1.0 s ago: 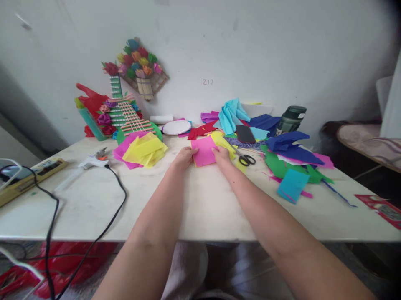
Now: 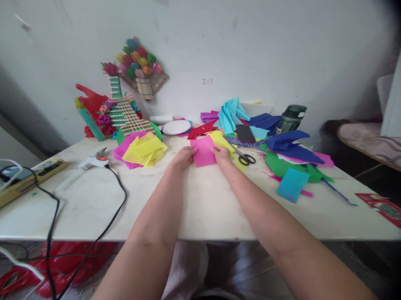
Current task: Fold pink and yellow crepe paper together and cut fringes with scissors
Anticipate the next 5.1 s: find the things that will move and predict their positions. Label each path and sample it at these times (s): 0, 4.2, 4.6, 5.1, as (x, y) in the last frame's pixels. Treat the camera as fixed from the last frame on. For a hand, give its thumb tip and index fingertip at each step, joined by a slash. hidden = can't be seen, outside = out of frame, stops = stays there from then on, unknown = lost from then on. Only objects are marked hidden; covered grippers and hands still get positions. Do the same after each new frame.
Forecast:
pink and yellow layered crepe paper: (204, 152) (196, 157) stops
left hand: (200, 150)/(202, 148) (190, 155)/(190, 155) (189, 156)/(187, 157) (188, 156)/(184, 157)
right hand: (211, 148)/(215, 153) (205, 158)/(204, 154) (202, 160)/(203, 155) (199, 161)/(202, 156)

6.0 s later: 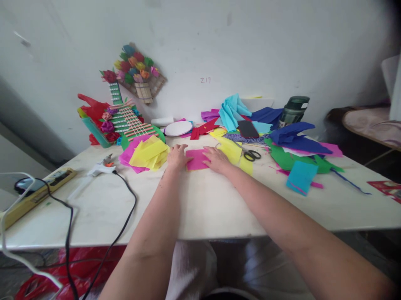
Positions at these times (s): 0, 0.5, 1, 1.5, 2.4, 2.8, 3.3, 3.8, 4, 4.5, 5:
left hand: (193, 157)/(188, 147) (195, 155)/(197, 150) (204, 161)/(207, 156) unknown
right hand: (203, 161)/(202, 154) (203, 161)/(198, 156) (206, 160)/(204, 154) (214, 156)/(211, 151) (211, 158)/(206, 152) (211, 156)/(209, 149) (215, 153)/(212, 147) (211, 158)/(203, 149) (209, 157)/(203, 149) (210, 158)/(200, 145) (204, 161)/(197, 152)

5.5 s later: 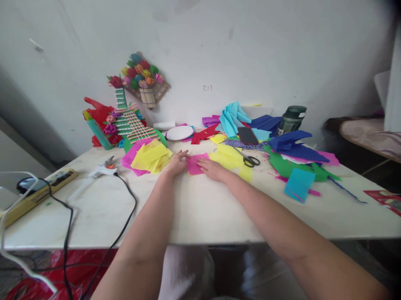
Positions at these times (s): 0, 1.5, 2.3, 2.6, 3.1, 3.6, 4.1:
left hand: (184, 165)/(192, 158) (191, 171)/(195, 164) (193, 168)/(197, 164) (196, 166)/(198, 165) (193, 163)/(193, 163) (194, 160)/(194, 161) (197, 161)/(197, 160)

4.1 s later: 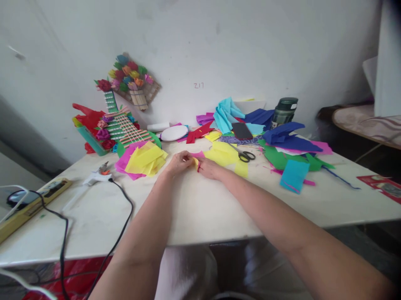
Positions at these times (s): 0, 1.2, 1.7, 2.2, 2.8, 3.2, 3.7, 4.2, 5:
left hand: (193, 161)/(192, 160) (194, 162)/(191, 163) (194, 162)/(191, 165) (195, 161)/(190, 166) (195, 162)/(190, 165) (197, 163)/(191, 164) (197, 164)/(190, 161) (196, 163)/(190, 160) (189, 164)/(179, 164)

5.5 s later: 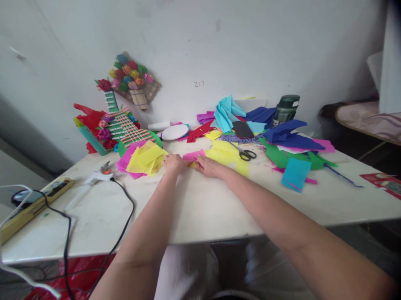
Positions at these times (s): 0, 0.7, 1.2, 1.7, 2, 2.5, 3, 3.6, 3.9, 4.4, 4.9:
left hand: (192, 161)/(182, 163) (192, 159)/(187, 161) (191, 159)/(189, 152) (192, 166)/(196, 160) (194, 165)/(196, 164) (201, 168)/(199, 168) (202, 167)/(200, 168) (191, 157)/(189, 153) (194, 160)/(190, 163) (196, 160)/(196, 160) (198, 161)/(199, 160)
right hand: (195, 168)/(193, 161) (194, 167)/(193, 163) (194, 167)/(194, 165) (196, 167)/(195, 164) (198, 168)/(193, 163) (206, 160)/(198, 151) (201, 164)/(195, 160) (198, 165)/(194, 161) (197, 165)/(194, 161) stops

